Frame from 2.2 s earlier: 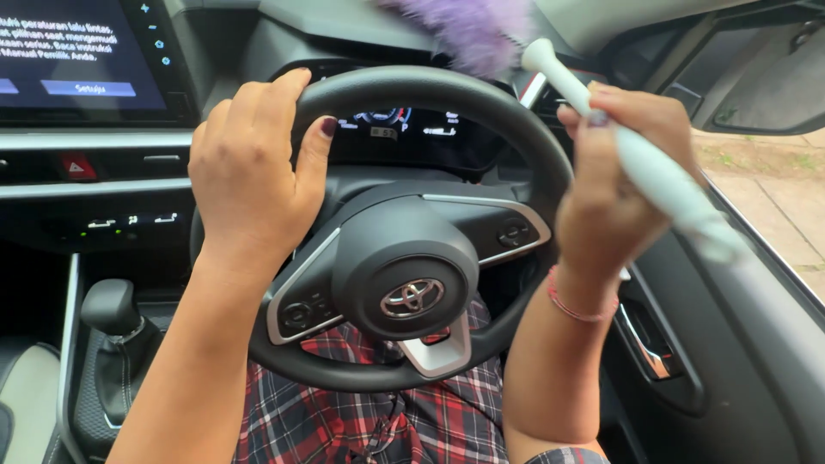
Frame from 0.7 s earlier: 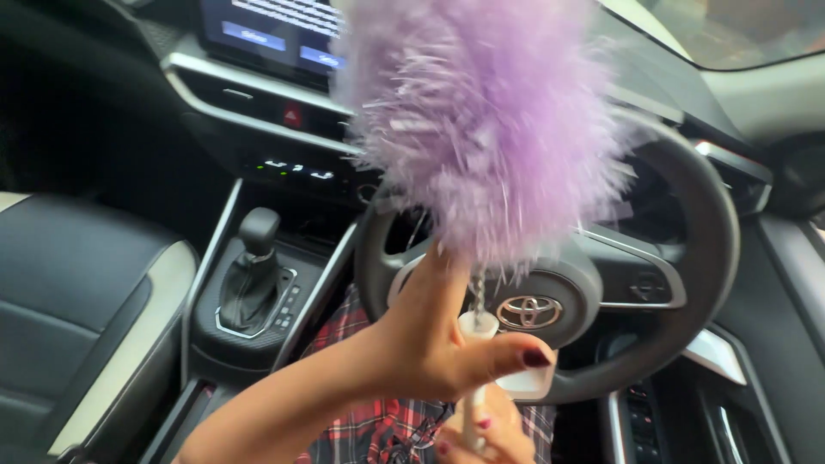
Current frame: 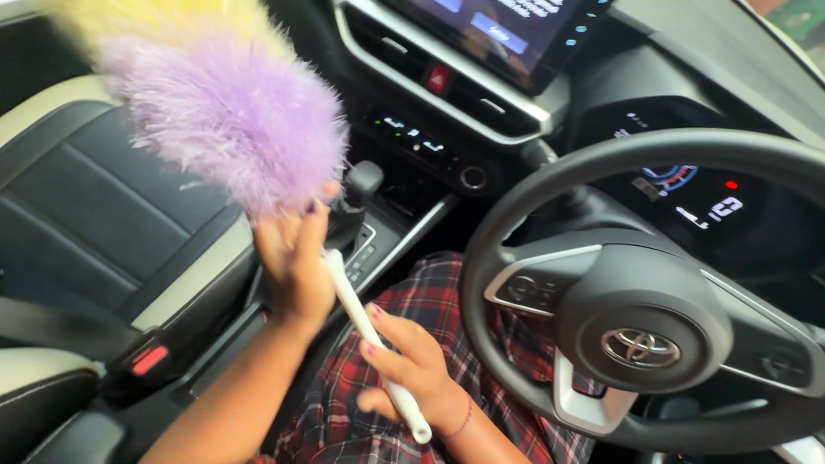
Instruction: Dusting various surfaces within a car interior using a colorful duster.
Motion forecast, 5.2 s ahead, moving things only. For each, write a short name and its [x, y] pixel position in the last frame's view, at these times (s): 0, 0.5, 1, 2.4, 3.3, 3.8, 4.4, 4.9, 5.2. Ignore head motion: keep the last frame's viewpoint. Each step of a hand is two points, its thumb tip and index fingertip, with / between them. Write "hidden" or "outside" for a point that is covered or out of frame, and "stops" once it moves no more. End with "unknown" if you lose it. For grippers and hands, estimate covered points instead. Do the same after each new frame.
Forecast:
rainbow duster with white handle: [258, 148] [157, 164] [160, 135] [81, 206] outside [182, 165] [154, 207] [85, 235] [89, 144]
left hand: [314, 211]/[317, 196] [191, 183]/[180, 174] [198, 152]/[179, 147] [148, 263]/[126, 280] [217, 268]/[182, 270] [225, 260]/[189, 255] [229, 258]/[199, 253] [229, 259]/[206, 248] [233, 262]/[210, 251]
right hand: [353, 415]/[362, 355] [245, 341]/[234, 274] [259, 235]/[243, 188] [226, 305]/[210, 265] [187, 339]/[150, 298] [254, 268]/[246, 237] [265, 276]/[252, 249] [230, 288]/[209, 255] [206, 265]/[186, 223]

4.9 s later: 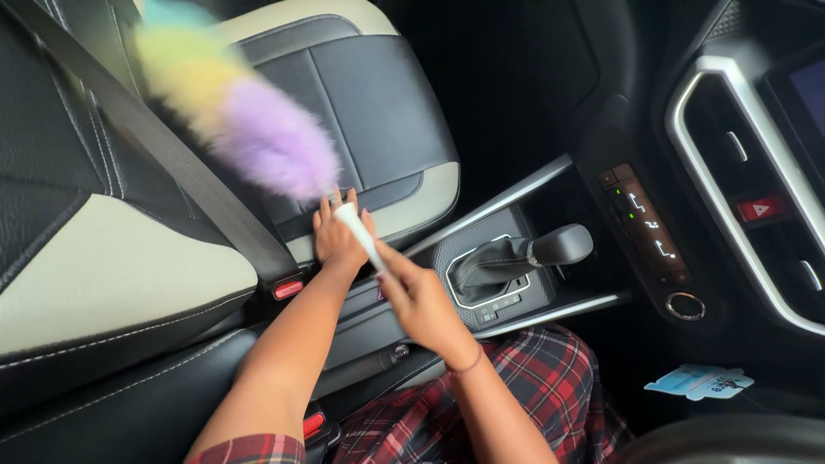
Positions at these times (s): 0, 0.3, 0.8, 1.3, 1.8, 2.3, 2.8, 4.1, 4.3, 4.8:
rainbow duster with white handle: [291, 157] [346, 75] [395, 33] [383, 61] [434, 161] [438, 182] [434, 223] [499, 197] [501, 201] [472, 206]
left hand: [365, 212]/[350, 188] [367, 216]/[353, 193] [368, 217]/[353, 192] [367, 214]/[352, 190] [369, 214]/[356, 192] [371, 208]/[357, 186] [435, 206]/[419, 186] [409, 208]/[396, 182] [400, 220]/[382, 184] [401, 221]/[384, 184]
right hand: [379, 276]/[376, 232] [375, 247]/[381, 197] [389, 182]/[395, 145] [403, 209]/[414, 170] [430, 290]/[442, 257] [438, 315]/[449, 282] [474, 380]/[464, 340] [496, 214]/[505, 204] [513, 191]/[518, 188] [494, 202]/[499, 193]

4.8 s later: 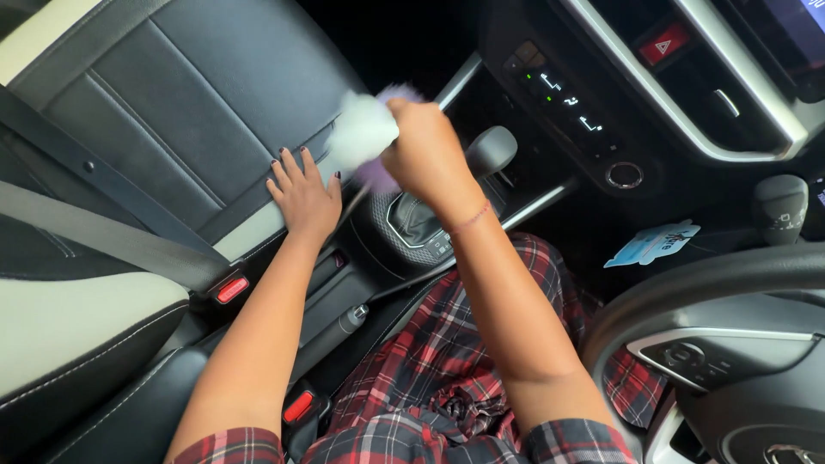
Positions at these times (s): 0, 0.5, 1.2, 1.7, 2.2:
rainbow duster with white handle: [380, 135] [406, 122] [391, 148] [387, 109] [372, 107]
left hand: [333, 180]/[301, 148] [394, 185]/[363, 120] [379, 136]/[384, 118] [382, 129]/[388, 114] [370, 138]/[370, 111]
right hand: [401, 124]/[402, 113] [413, 109]/[403, 91] [418, 175]/[434, 135] [417, 200]/[432, 166] [417, 207]/[430, 174]

